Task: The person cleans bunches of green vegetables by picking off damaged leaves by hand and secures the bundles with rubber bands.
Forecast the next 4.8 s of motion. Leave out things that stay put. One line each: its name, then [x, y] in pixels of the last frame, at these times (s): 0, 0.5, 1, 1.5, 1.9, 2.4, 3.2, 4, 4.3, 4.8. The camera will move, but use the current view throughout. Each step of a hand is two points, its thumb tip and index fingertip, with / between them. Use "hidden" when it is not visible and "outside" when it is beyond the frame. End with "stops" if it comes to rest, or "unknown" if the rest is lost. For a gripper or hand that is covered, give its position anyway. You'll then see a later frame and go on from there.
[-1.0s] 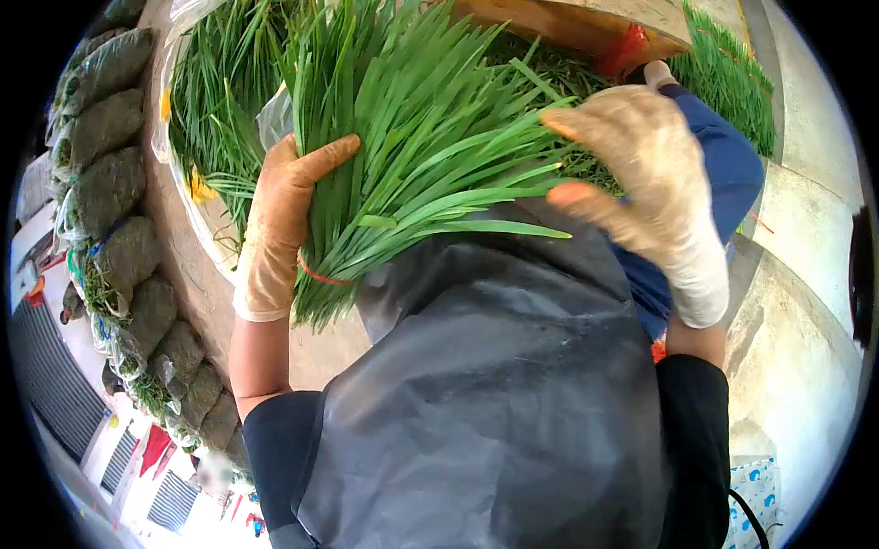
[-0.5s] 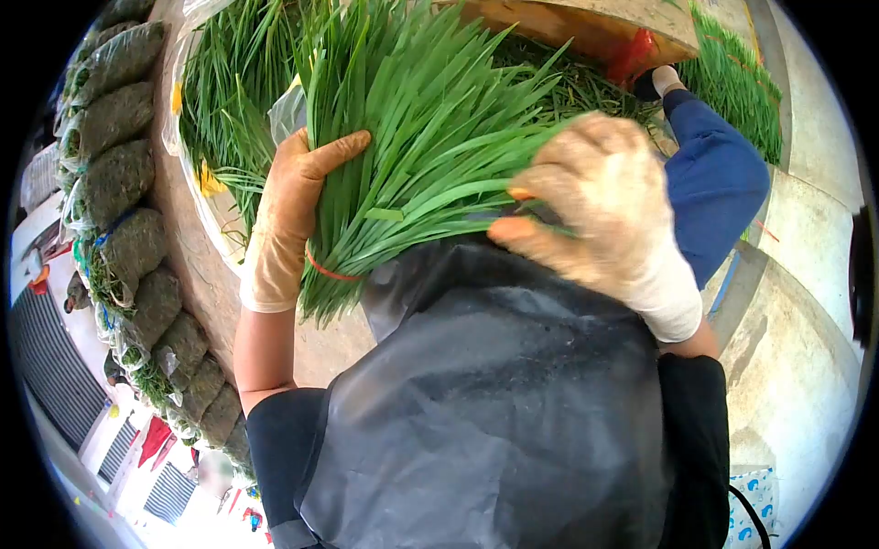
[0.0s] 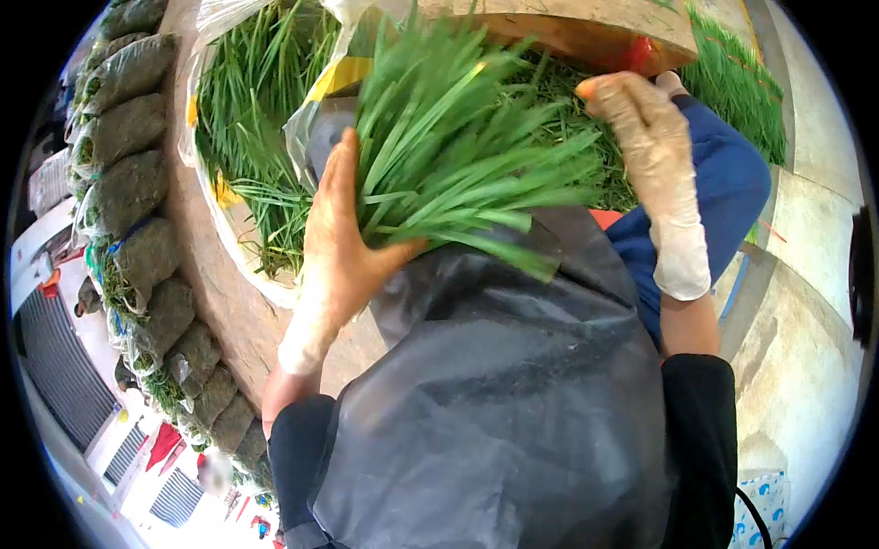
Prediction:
bundle of green chives with red rubber band: [446, 158] [373, 158] [382, 193] [382, 184] [408, 209] [385, 175] [317, 163] [801, 92] [778, 102] [725, 76]
left hand: [409, 227]/[336, 127] [345, 166]/[343, 149] [380, 180]/[374, 161] [381, 184]/[374, 166] [402, 192]/[394, 173] [348, 168]/[351, 142] [307, 234]/[315, 198] [736, 210]/[771, 111] [715, 168]/[764, 125] [684, 214]/[702, 121]
right hand: [585, 98]/[587, 88] [440, 162]/[440, 134] [424, 132]/[401, 108] [397, 91]/[387, 65] [321, 90]/[302, 66] [545, 196]/[533, 179] [577, 177]/[570, 139] [751, 243]/[760, 169] [812, 297]/[829, 272] unknown

